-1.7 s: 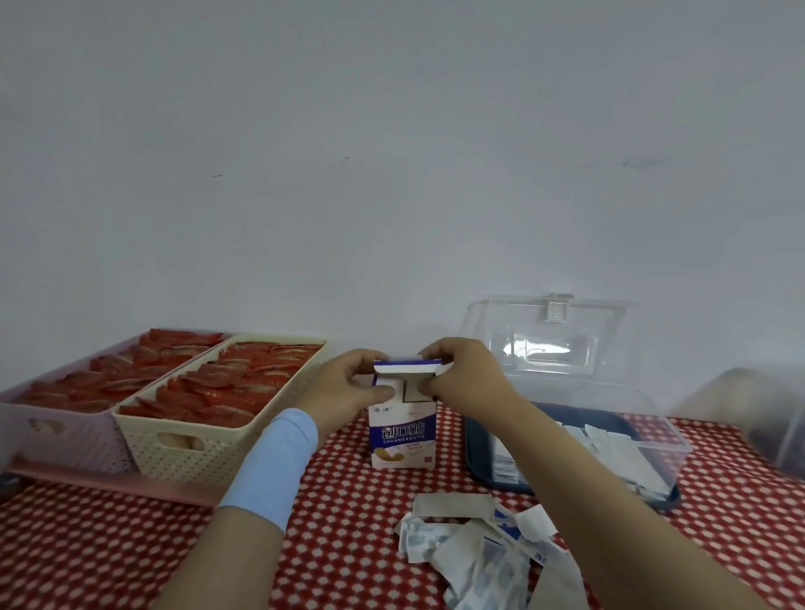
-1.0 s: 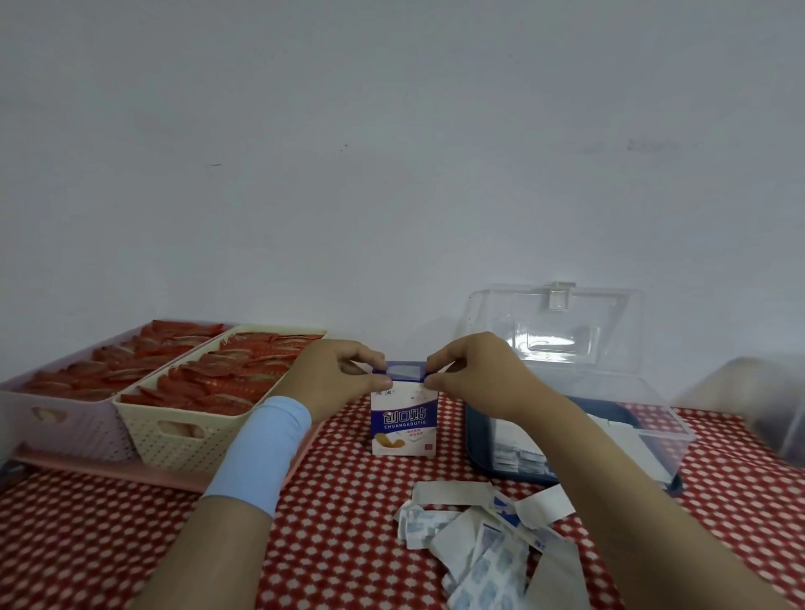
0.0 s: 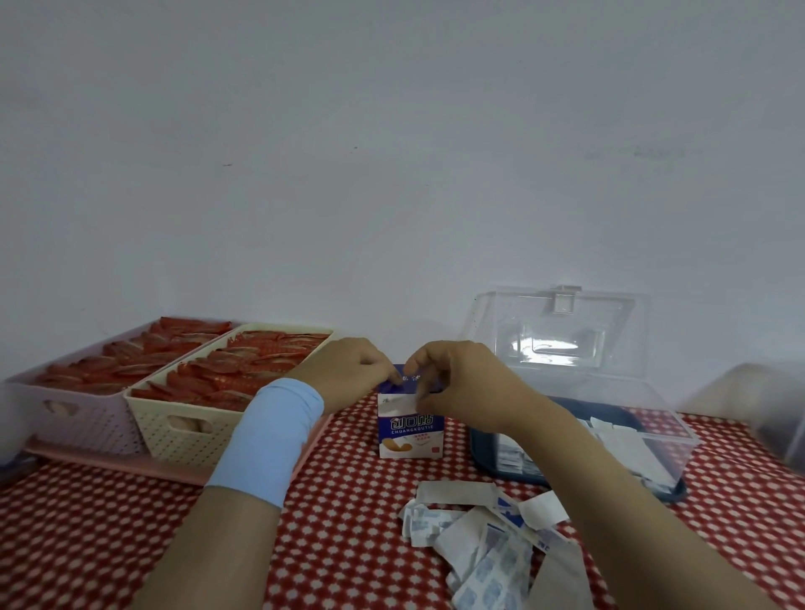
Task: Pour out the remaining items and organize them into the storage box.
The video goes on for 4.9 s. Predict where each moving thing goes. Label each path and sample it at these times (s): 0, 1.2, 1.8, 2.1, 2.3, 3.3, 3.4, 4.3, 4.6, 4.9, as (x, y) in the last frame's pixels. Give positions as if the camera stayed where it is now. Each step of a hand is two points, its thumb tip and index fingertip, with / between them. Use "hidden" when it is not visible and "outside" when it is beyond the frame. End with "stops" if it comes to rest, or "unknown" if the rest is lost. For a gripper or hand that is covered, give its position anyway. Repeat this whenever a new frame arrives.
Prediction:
blue and white bandage carton: (410, 415) (420, 385) stops
stack of white wrapped bandages: (488, 499) (488, 499) (468, 475) (455, 467) (453, 472) (467, 428) (439, 422) (429, 410) (462, 391) (476, 392)
left hand: (393, 367)/(401, 386) (476, 392)/(477, 404) (469, 485)/(457, 490) (450, 467)/(449, 488) (457, 476)/(446, 484) (487, 420)/(504, 423) (451, 421)/(469, 425) (441, 393)/(462, 402) (448, 366)/(468, 369) (479, 374)/(511, 370)
right hand: (418, 406)/(406, 379) (512, 455)/(493, 455) (511, 484)/(503, 456) (507, 523)/(492, 475) (495, 498)/(484, 454) (501, 373)/(497, 379) (494, 419)/(490, 426) (482, 507)/(476, 488) (488, 395)/(486, 402) (492, 385)/(510, 393)

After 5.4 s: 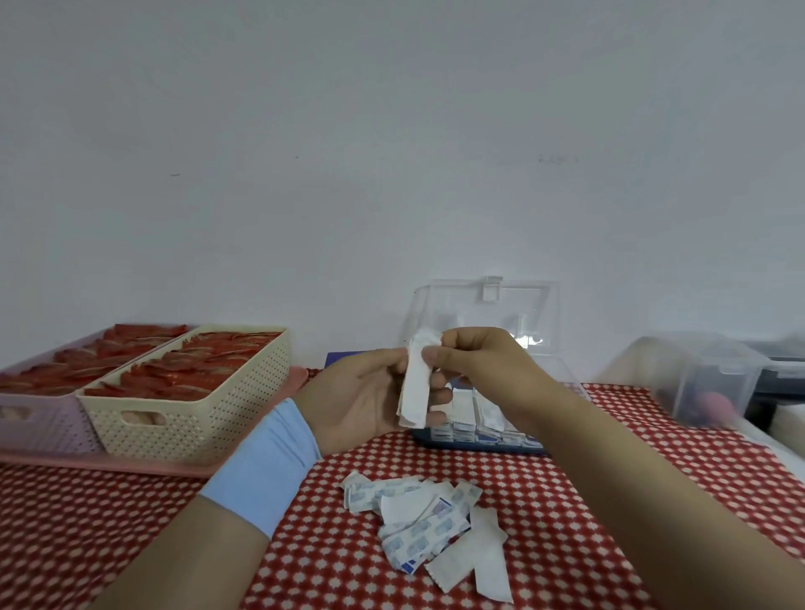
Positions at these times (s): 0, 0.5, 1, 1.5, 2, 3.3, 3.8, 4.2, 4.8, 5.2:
stack of white wrapped bandages: (418, 379) (412, 370) (413, 379) (415, 387) (430, 393) (459, 402) (465, 404) stops
stack of white wrapped bandages: (477, 552) (477, 552) (477, 552) (477, 552) (477, 552) (477, 552) (477, 552) (477, 552) (474, 556) (470, 528)
left hand: (421, 357)/(446, 371) (409, 352)/(428, 366) (415, 361)/(436, 368) (428, 374)/(440, 366) (430, 382)/(442, 381) (461, 399)/(454, 398) (475, 413)/(453, 416) (475, 386)/(480, 381) (455, 524)/(442, 460) (456, 498)/(446, 477)
right hand: (425, 352)/(432, 366) (393, 438)/(402, 359) (393, 429)/(416, 396) (430, 351)/(409, 337) (440, 362)/(434, 365) (466, 383)/(484, 391) (475, 367)/(459, 372) (492, 336)/(476, 336) (478, 547)/(492, 515) (473, 513)/(478, 494)

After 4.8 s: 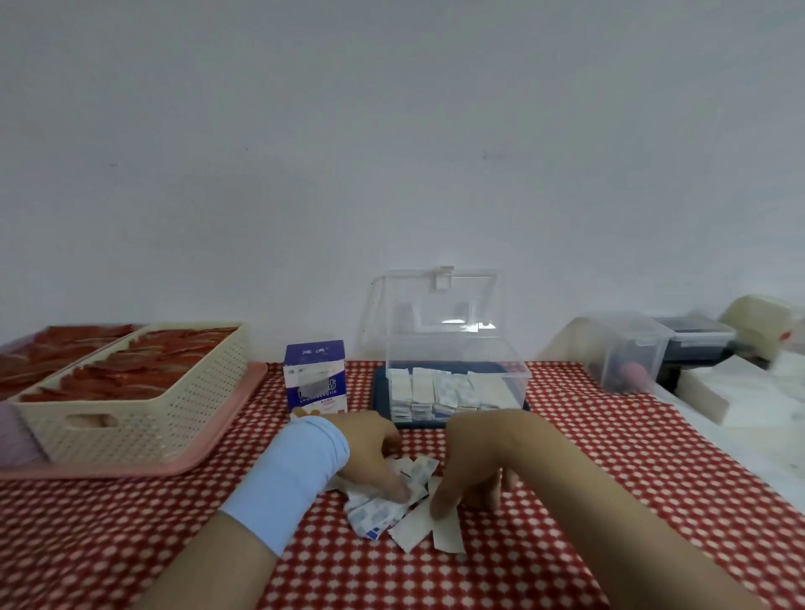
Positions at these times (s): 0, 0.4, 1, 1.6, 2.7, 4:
stack of white wrapped bandages: (433, 518) (429, 498) (390, 468) (416, 442) (397, 404) (412, 405)
stack of blue-printed wrapped bandages: hidden (373, 518) (359, 490) (371, 477) (378, 487) (378, 487)
left hand: (415, 493)/(402, 438) (416, 471)/(407, 454) (397, 422)/(388, 432) (388, 427)/(386, 444) (402, 371)/(426, 378) (408, 388)/(430, 385)
right hand: (435, 510)/(448, 483) (431, 482)/(436, 466) (390, 452)/(397, 442) (416, 417)/(423, 418) (401, 370)/(407, 325) (422, 367)/(417, 367)

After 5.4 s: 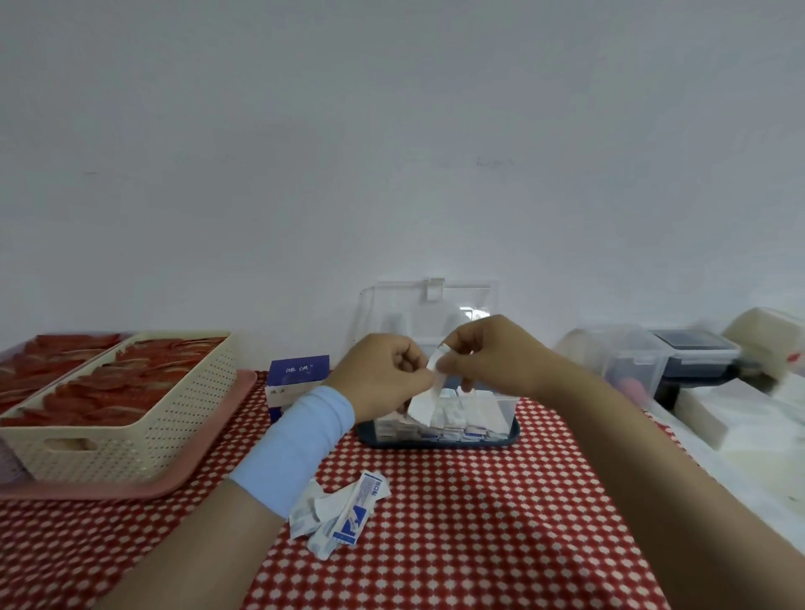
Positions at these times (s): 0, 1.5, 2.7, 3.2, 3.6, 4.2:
stack of white wrapped bandages: (429, 386) (481, 394) (469, 407) (469, 407) (469, 407) hidden
stack of blue-printed wrapped bandages: (357, 508) (357, 508) (348, 512) (395, 469) (380, 457) (373, 423)
left hand: (426, 377)/(427, 376) (495, 443)/(494, 417) (344, 547)/(333, 488) (392, 484)/(391, 458) (362, 474)/(365, 473) (353, 458)/(362, 460)
right hand: (437, 363)/(443, 369) (484, 372)/(477, 373) (364, 517)/(341, 480) (415, 473)/(406, 456) (394, 457)/(389, 453) (378, 435)/(379, 424)

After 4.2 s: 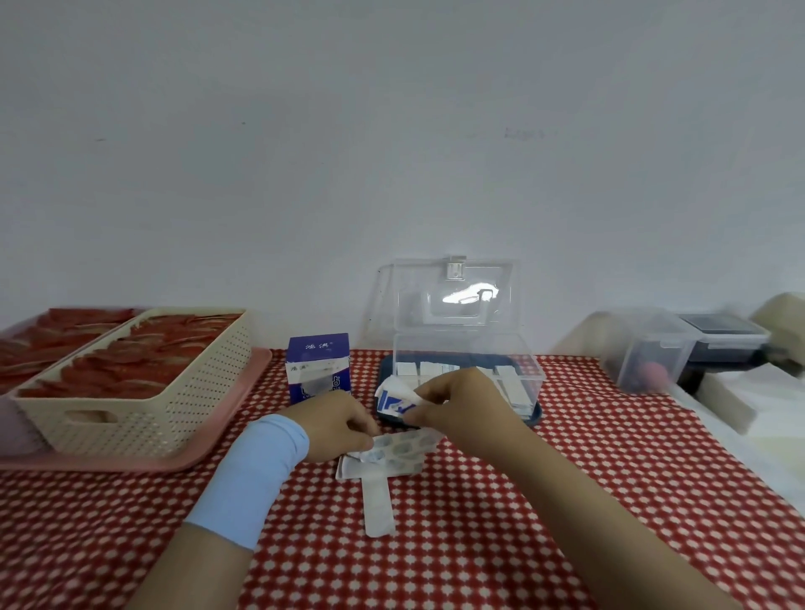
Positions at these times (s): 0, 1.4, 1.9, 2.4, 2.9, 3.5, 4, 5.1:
stack of blue-printed wrapped bandages: (399, 401) (402, 394) (395, 381) (405, 397) (406, 418) (414, 396) (415, 386) (494, 319)
left hand: (376, 436)/(384, 438) (409, 390)/(402, 382) (394, 358)/(409, 360) (408, 380)/(425, 376) (422, 404)/(434, 387) (418, 380)/(433, 370) (411, 371)/(430, 364) (479, 331)/(489, 342)
right hand: (404, 413)/(403, 402) (398, 409)/(386, 408) (384, 437)/(409, 398) (384, 442)/(399, 388) (424, 360)/(413, 368) (396, 435)/(406, 325) (394, 436)/(414, 390) (505, 303)/(502, 306)

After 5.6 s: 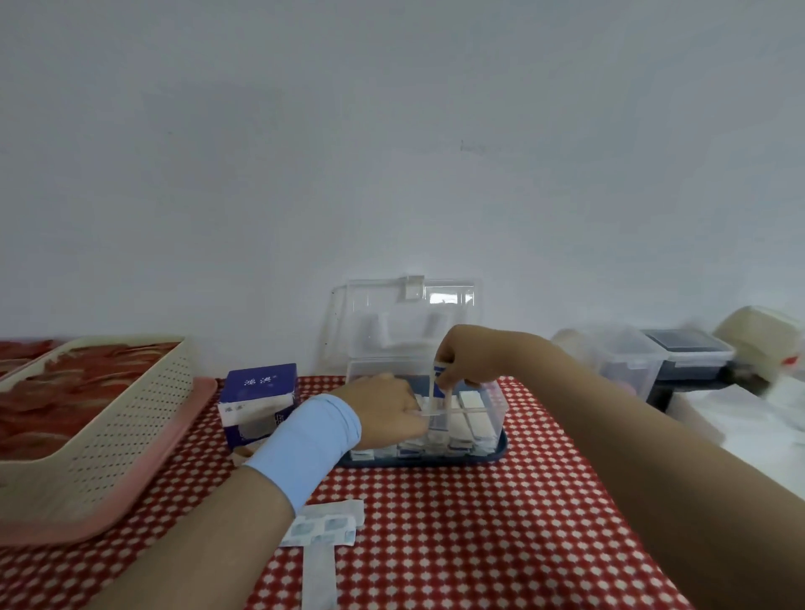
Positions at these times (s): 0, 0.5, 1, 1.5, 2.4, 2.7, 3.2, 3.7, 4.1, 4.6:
stack of blue-printed wrapped bandages: (439, 397) (431, 410) (434, 418) (430, 422) (420, 433) stops
small stack of pale patterned bandages: (322, 529) (322, 529) (322, 529) (322, 529) (339, 479) (334, 461) (317, 445) (319, 437) (306, 421) (318, 448)
left hand: (424, 419)/(390, 438) (427, 421)/(430, 405) (432, 423)/(433, 415) (327, 451)/(349, 456) (336, 513)/(306, 513) (330, 532)/(312, 522) (310, 413)/(331, 426) (334, 436)/(336, 410) (302, 411)/(321, 407) (313, 429)/(337, 422)
right hand: (439, 383)/(449, 384) (428, 402)/(436, 399) (435, 393)/(437, 400) (355, 444)/(352, 449) (357, 491)/(353, 464) (343, 464)/(343, 459) (312, 456)/(308, 454) (314, 450)/(302, 457) (314, 423)/(306, 471) (292, 511)/(316, 462)

